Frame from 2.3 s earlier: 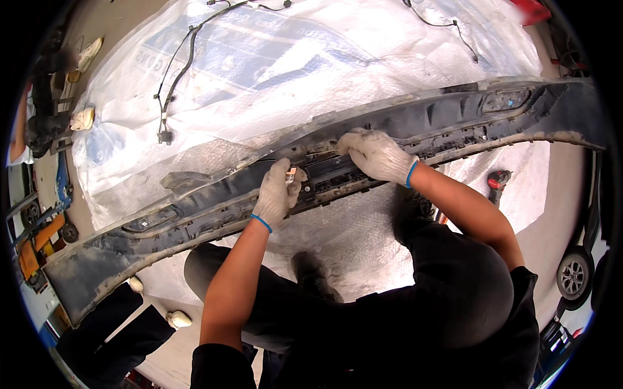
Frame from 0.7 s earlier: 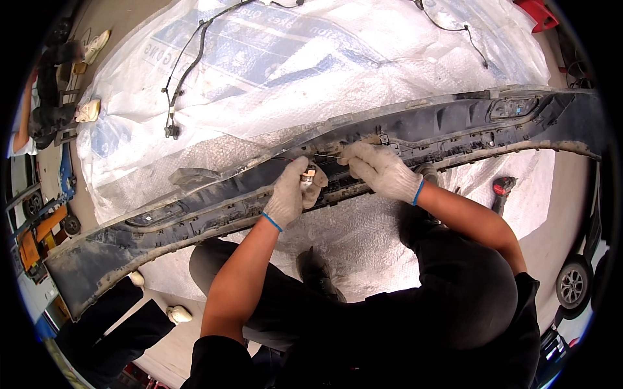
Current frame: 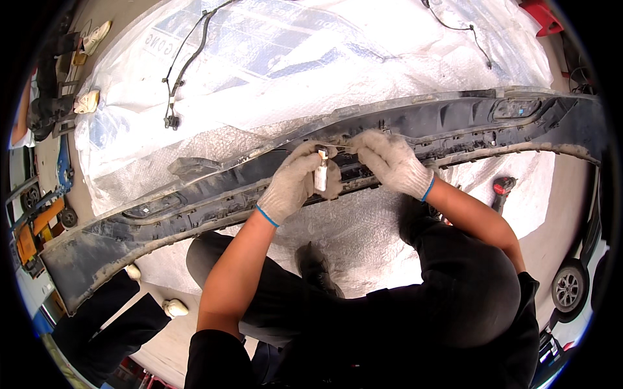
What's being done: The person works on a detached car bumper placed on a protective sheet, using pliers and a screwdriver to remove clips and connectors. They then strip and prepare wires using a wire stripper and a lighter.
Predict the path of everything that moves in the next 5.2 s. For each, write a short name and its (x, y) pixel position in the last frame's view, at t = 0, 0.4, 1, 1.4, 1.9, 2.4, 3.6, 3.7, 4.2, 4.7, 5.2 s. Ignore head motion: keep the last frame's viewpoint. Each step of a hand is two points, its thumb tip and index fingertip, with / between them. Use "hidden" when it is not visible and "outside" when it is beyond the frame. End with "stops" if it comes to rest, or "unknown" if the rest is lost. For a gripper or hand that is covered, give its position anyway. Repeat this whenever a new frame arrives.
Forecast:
white lighter with black top: (321, 172) (324, 172) (335, 168) (325, 168) (321, 171) (326, 169) (323, 170) (323, 171) (325, 172) (314, 180) (310, 172)
thin silver solder wire: (343, 147) (343, 145) (339, 154) (352, 142) (348, 146) (347, 154) (351, 150) (345, 150) (342, 158) (351, 154) (331, 164)
left hand: (319, 153)/(333, 154) (328, 162)/(341, 164) (341, 177)/(344, 181) (327, 160)/(346, 163) (310, 138)/(335, 175) (312, 139)/(342, 165) (317, 148)/(327, 177) (319, 151)/(327, 179) (322, 152)/(331, 182) (311, 149)/(319, 188) (307, 157)/(313, 182)
right hand: (362, 150)/(354, 146) (353, 155)/(350, 151) (348, 166)/(352, 158) (368, 146)/(360, 143) (365, 149)/(360, 144) (352, 159)/(346, 151) (366, 156)/(357, 149) (366, 160)/(357, 155) (362, 164)/(352, 156) (368, 161)/(359, 154) (352, 167)/(346, 163)

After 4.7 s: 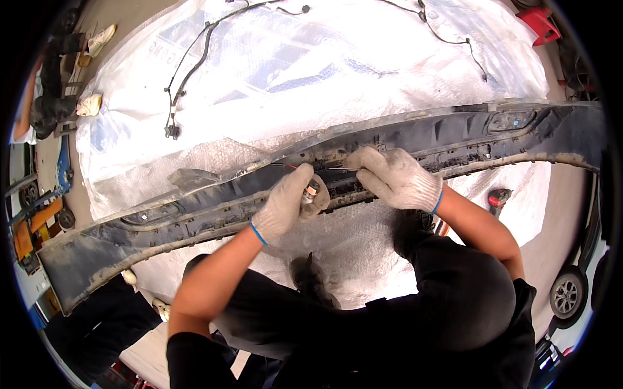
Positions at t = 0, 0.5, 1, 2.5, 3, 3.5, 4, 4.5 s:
white lighter with black top: (310, 194) (306, 186) (312, 180) (177, 170) (179, 173) (181, 183) (187, 179) (185, 158)
thin silver solder wire: (346, 169) (327, 179) (329, 172) hidden hidden (161, 92) (163, 105) (170, 122)
left hand: (308, 164)/(314, 202) (304, 171)/(309, 195) (309, 161)/(318, 188) (140, 168)/(223, 164) (151, 168)/(225, 159) (148, 171)/(218, 140) (155, 169)/(223, 138) (177, 160)/(213, 148)
right hand: (362, 177)/(354, 169) (347, 182)/(341, 178) (345, 170)/(339, 169) (191, 138)/(154, 137) (192, 128)/(148, 129) (176, 125)/(158, 114) (183, 120)/(166, 110) (179, 134)/(168, 116)

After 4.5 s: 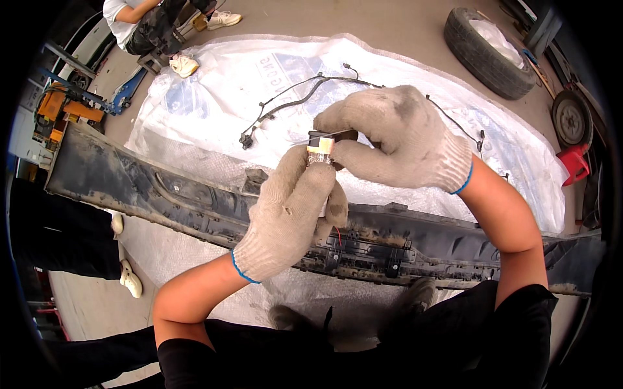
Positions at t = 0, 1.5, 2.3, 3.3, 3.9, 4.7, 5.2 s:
white lighter with black top: (319, 160) (299, 173) (282, 119) (288, 124) (294, 85) (250, 67) (240, 64)
thin silver solder wire: (336, 133) (311, 144) (324, 98) (342, 87) (379, 149) (325, 119) (334, 76)
left hand: (323, 157)/(334, 168) (296, 137)/(315, 177) (274, 93)/(295, 131) (279, 90)/(308, 110) (321, 82)/(324, 83) (278, 61)/(283, 64) (274, 56)/(278, 59)
right hand: (342, 143)/(331, 128) (334, 148)/(324, 134) (342, 105)/(339, 102) (357, 92)/(347, 89) (337, 96)/(341, 102) (330, 124)/(328, 121) (342, 100)/(329, 104)

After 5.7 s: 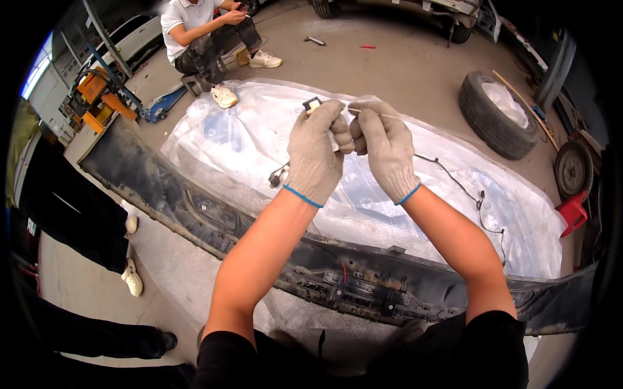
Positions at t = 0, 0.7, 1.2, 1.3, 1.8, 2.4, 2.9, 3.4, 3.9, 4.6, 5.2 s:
white lighter with black top: (321, 121) (330, 148) (336, 151) (336, 151) (337, 153) (342, 162) (340, 159) (337, 154) (341, 157) (340, 159) (319, 182)
thin silver solder wire: (375, 114) (404, 96) (415, 96) (415, 97) (416, 96) (422, 98) (420, 98) (416, 95) (411, 93) (406, 96) (402, 112)
left hand: (338, 104)/(334, 114) (312, 123)/(346, 151) (324, 129)/(348, 156) (323, 127)/(349, 157) (324, 125)/(350, 160) (331, 137)/(353, 163) (332, 139)/(352, 163) (312, 123)/(354, 158) (330, 132)/(350, 162) (330, 134)/(350, 164) (321, 169)/(326, 170)
right hand: (363, 114)/(352, 114) (396, 96)/(379, 95) (405, 97)/(386, 96) (404, 97)/(387, 96) (406, 98)/(388, 97) (411, 100)/(392, 99) (410, 97)/(392, 98) (406, 96)/(389, 96) (403, 95)/(387, 93) (398, 99)/(383, 96) (389, 129)/(384, 133)

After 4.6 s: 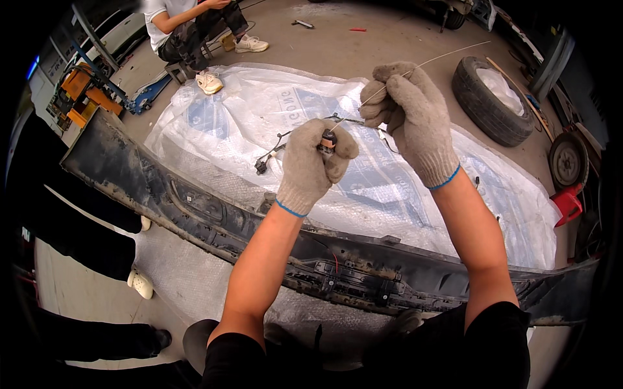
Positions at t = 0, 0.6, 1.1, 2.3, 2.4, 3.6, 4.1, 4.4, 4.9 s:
white lighter with black top: (327, 145) (306, 170) (346, 208) (257, 116) (229, 126) (251, 290) stops
thin silver solder wire: (402, 75) (394, 94) hidden hidden hidden hidden hidden hidden hidden
left hand: (316, 117)/(339, 150) (308, 156)/(313, 156) (343, 213)/(343, 210) (264, 120)/(266, 105) (239, 133)/(239, 119) (237, 172)/(229, 170) (252, 183)/(243, 188) (247, 185)/(237, 190) (250, 191)/(243, 192)
right hand: (393, 78)/(375, 75) (381, 112)/(375, 116) (426, 175)/(424, 178) (420, 169)/(419, 172) (420, 170)/(419, 173) (391, 168)/(390, 167) (401, 165)/(400, 166) (388, 157)/(389, 164) (394, 116)/(386, 118)

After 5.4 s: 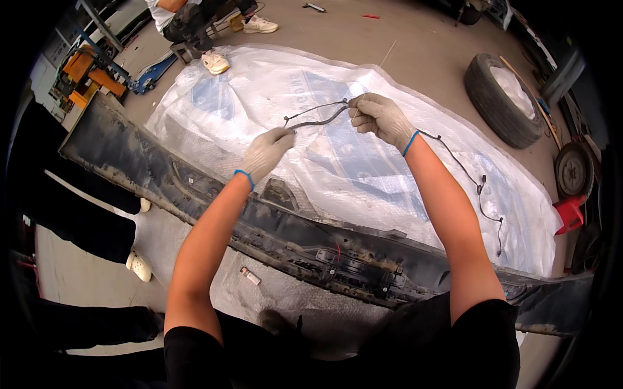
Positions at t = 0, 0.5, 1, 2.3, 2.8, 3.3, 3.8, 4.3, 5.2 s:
thin silver solder wire: (370, 83) (350, 84) (369, 76) (374, 86) (368, 94) (374, 103) (364, 102) (372, 103) (385, 97)
left hand: (293, 139)/(291, 139) (330, 141)/(334, 144) (323, 131)/(330, 135) (327, 143)/(329, 146) (329, 145)/(330, 150) (322, 136)/(325, 139) (335, 143)/(339, 147) (338, 144)/(342, 150) (327, 138)/(330, 142)
right hand: (361, 101)/(352, 105) (340, 102)/(332, 106) (359, 89)/(350, 92) (369, 88)/(366, 94) (355, 106)/(353, 110) (366, 107)/(367, 113) (352, 110)/(353, 116) (368, 99)/(370, 108) (383, 96)/(383, 104)

